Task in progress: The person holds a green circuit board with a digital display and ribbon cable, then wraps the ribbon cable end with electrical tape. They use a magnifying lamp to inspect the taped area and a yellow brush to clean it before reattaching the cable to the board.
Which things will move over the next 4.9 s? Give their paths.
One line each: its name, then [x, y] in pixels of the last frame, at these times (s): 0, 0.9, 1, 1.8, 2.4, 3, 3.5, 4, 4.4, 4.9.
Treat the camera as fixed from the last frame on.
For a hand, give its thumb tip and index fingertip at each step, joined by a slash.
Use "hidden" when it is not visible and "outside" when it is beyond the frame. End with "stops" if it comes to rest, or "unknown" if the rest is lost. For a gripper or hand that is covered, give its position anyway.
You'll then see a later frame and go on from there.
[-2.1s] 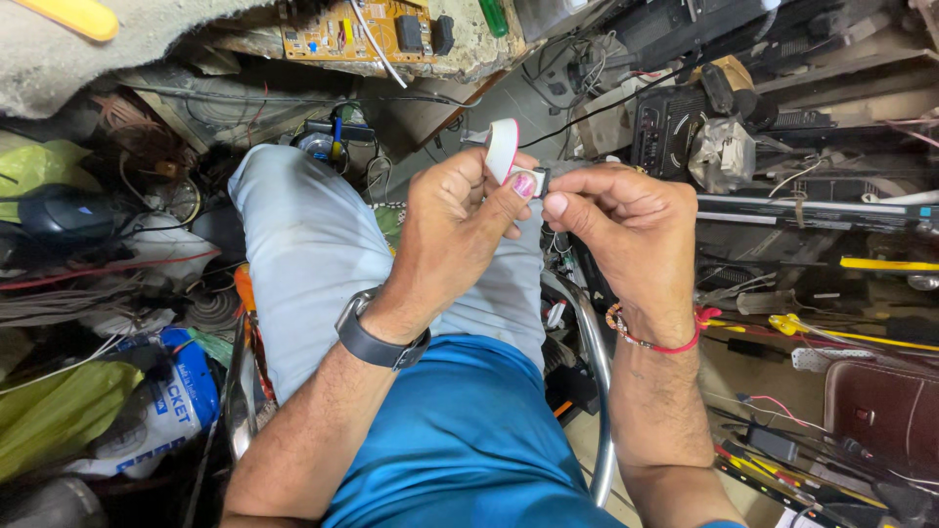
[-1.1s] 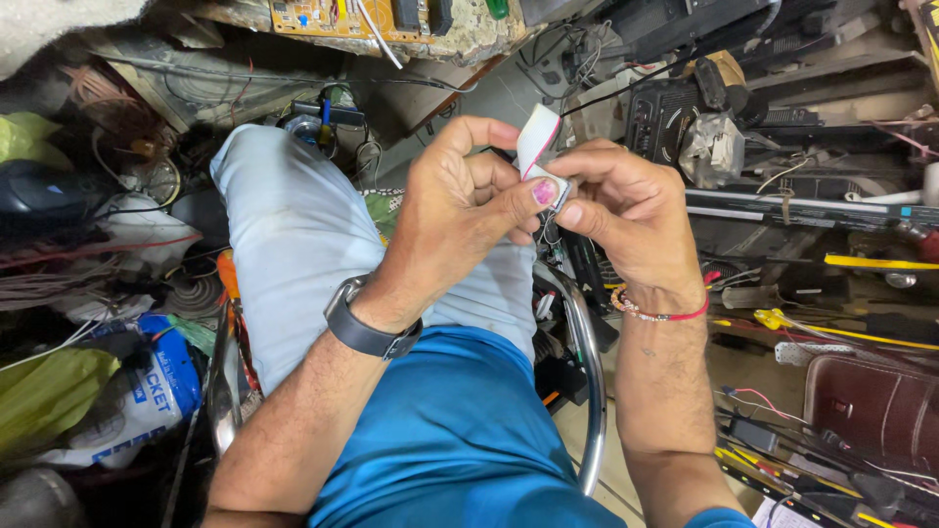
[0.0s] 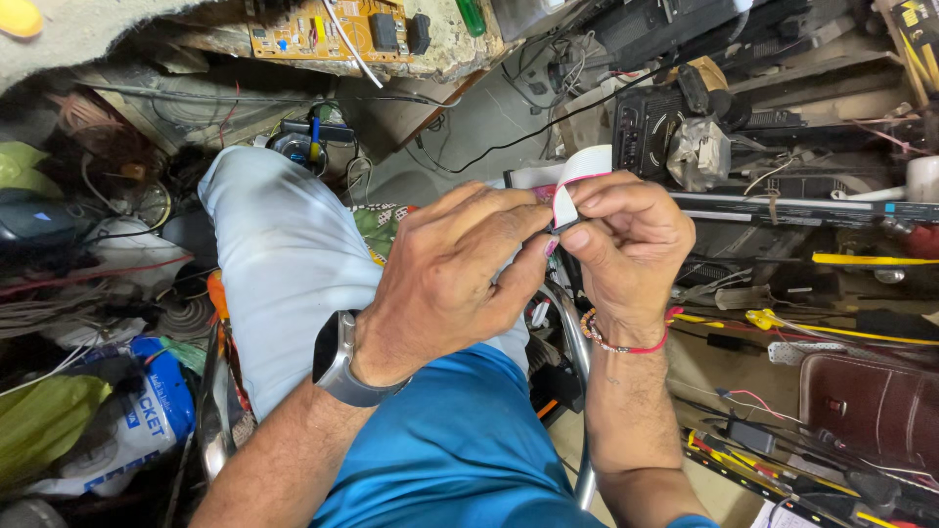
grey ribbon cable with red edge: [585, 166] [552, 150] [547, 135] [492, 143] outside hidden outside hidden outside outside
green digital display board: hidden hidden hidden hidden [131, 232] [382, 232] [198, 195] [314, 174] [391, 160] [369, 88]
left hand: [546, 241]/[545, 212] [520, 216]/[519, 183] [512, 206]/[513, 181] [461, 268]/[455, 250] unknown
right hand: [568, 234]/[598, 210] [536, 212]/[568, 179] [536, 204]/[549, 167] [505, 223]/[478, 180] outside outside unknown

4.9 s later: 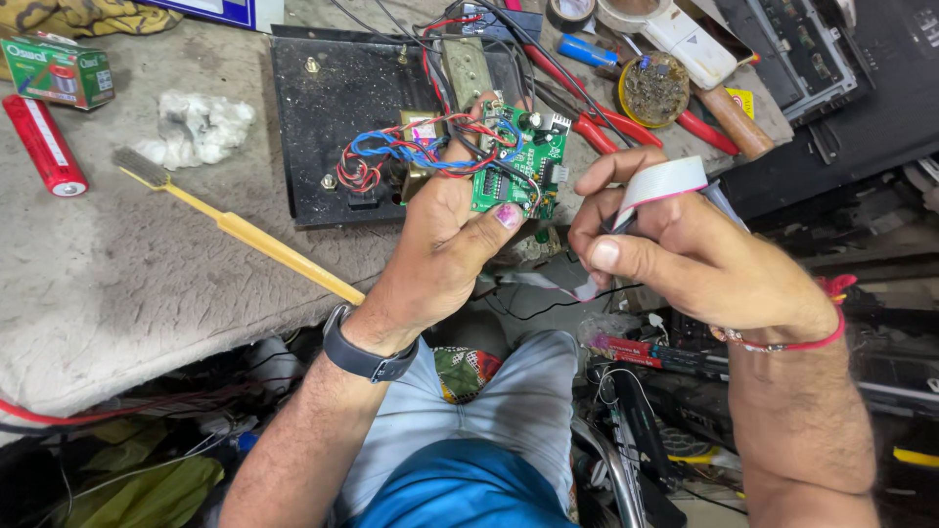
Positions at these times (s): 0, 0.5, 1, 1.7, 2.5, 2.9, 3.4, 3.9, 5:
grey ribbon cable with red edge: [663, 182] [624, 184] [567, 116] [549, 128] [515, 133] [517, 110] [537, 113] [519, 135] [510, 80]
green digital display board: [487, 286] [514, 318] hidden hidden hidden hidden hidden hidden hidden
left hand: [521, 208]/[505, 102] [535, 210]/[512, 102] [543, 199]/[517, 84] [536, 197]/[533, 129] [520, 194]/[532, 135] [525, 194]/[530, 134] [532, 186]/[511, 102] [524, 205]/[529, 127] [528, 179]/[482, 90]
right hand: [601, 257]/[577, 199] [600, 229]/[564, 211] [567, 169]/[564, 143] [554, 153]/[561, 125] [510, 201]/[509, 162] [521, 188]/[531, 143] [538, 168]/[543, 131] [509, 196]/[521, 155] [524, 153]/[529, 122]

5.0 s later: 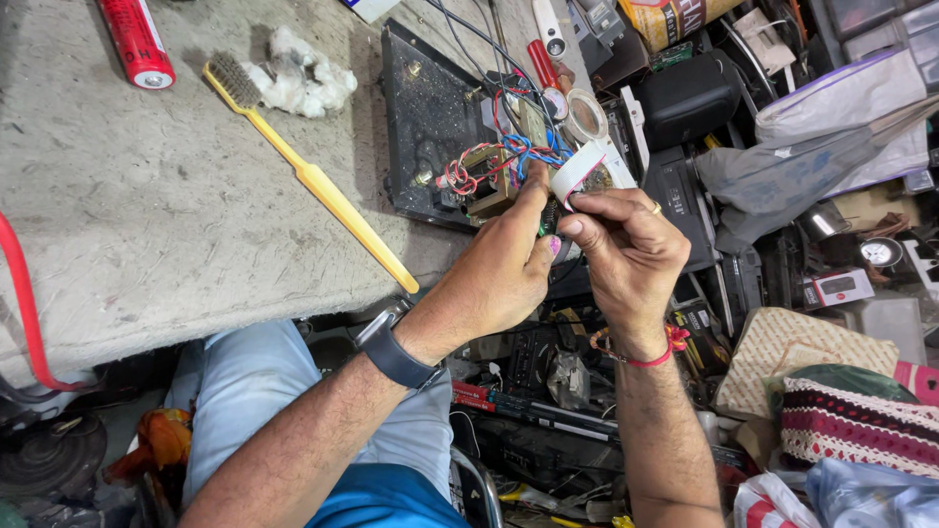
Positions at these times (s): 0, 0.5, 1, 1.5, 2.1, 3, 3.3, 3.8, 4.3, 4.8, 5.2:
grey ribbon cable with red edge: [577, 169] [576, 171] [577, 172] [573, 171] [580, 167] [587, 167] [586, 170] [561, 176] [520, 289] [461, 267] [468, 261]
green main circuit board with wires: [552, 216] [553, 214] [553, 218] [557, 219] hidden hidden hidden hidden [533, 267] [524, 265] [505, 239]
green digital display board: hidden hidden hidden hidden hidden hidden hidden hidden [447, 333] [405, 312] [446, 333]
left hand: [551, 244]/[537, 161] [549, 241]/[534, 158] [549, 241]/[535, 156] [551, 241]/[536, 158] [553, 234]/[543, 153] [551, 234]/[544, 146] [545, 239]/[547, 147] [559, 214]/[543, 174] [510, 264]/[508, 258] [519, 234]/[526, 240] [506, 207]/[504, 217]
right hand: [563, 224]/[577, 204] [562, 223]/[578, 208] [565, 223]/[582, 213] [565, 224]/[575, 212] [576, 219]/[584, 205] [571, 215]/[586, 208] [569, 222]/[582, 210] [564, 233]/[559, 208] [606, 312]/[591, 305] [428, 309]/[403, 297] [466, 334]/[453, 325]

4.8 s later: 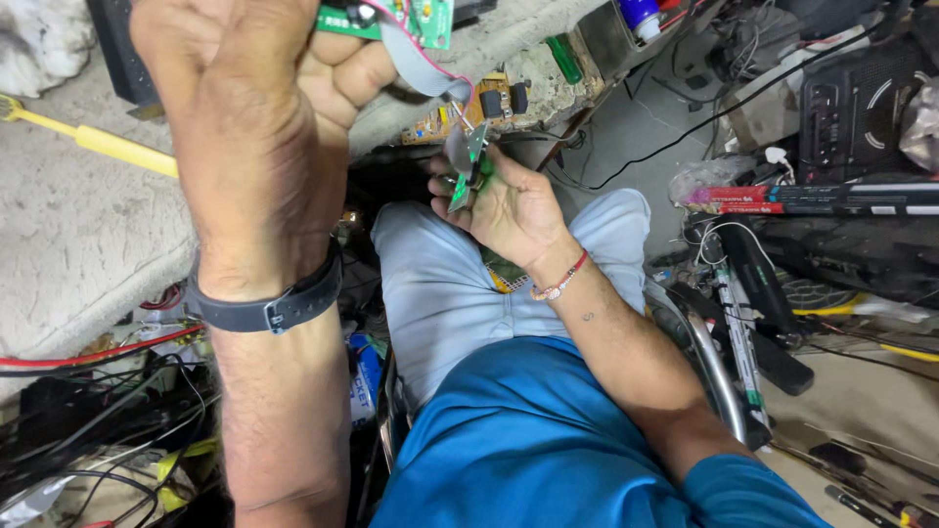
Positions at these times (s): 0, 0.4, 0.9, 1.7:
grey ribbon cable with red edge: [425, 76] [392, 67] [414, 63] [469, 114]
green main circuit board with wires: [393, 18] outside outside hidden
green digital display board: [469, 166] [523, 169] [526, 176] [500, 200]
left hand: outside outside outside outside/[299, 46]
right hand: [499, 147]/[460, 148] [554, 157]/[535, 152] [588, 160]/[540, 161] [539, 183]/[496, 176]

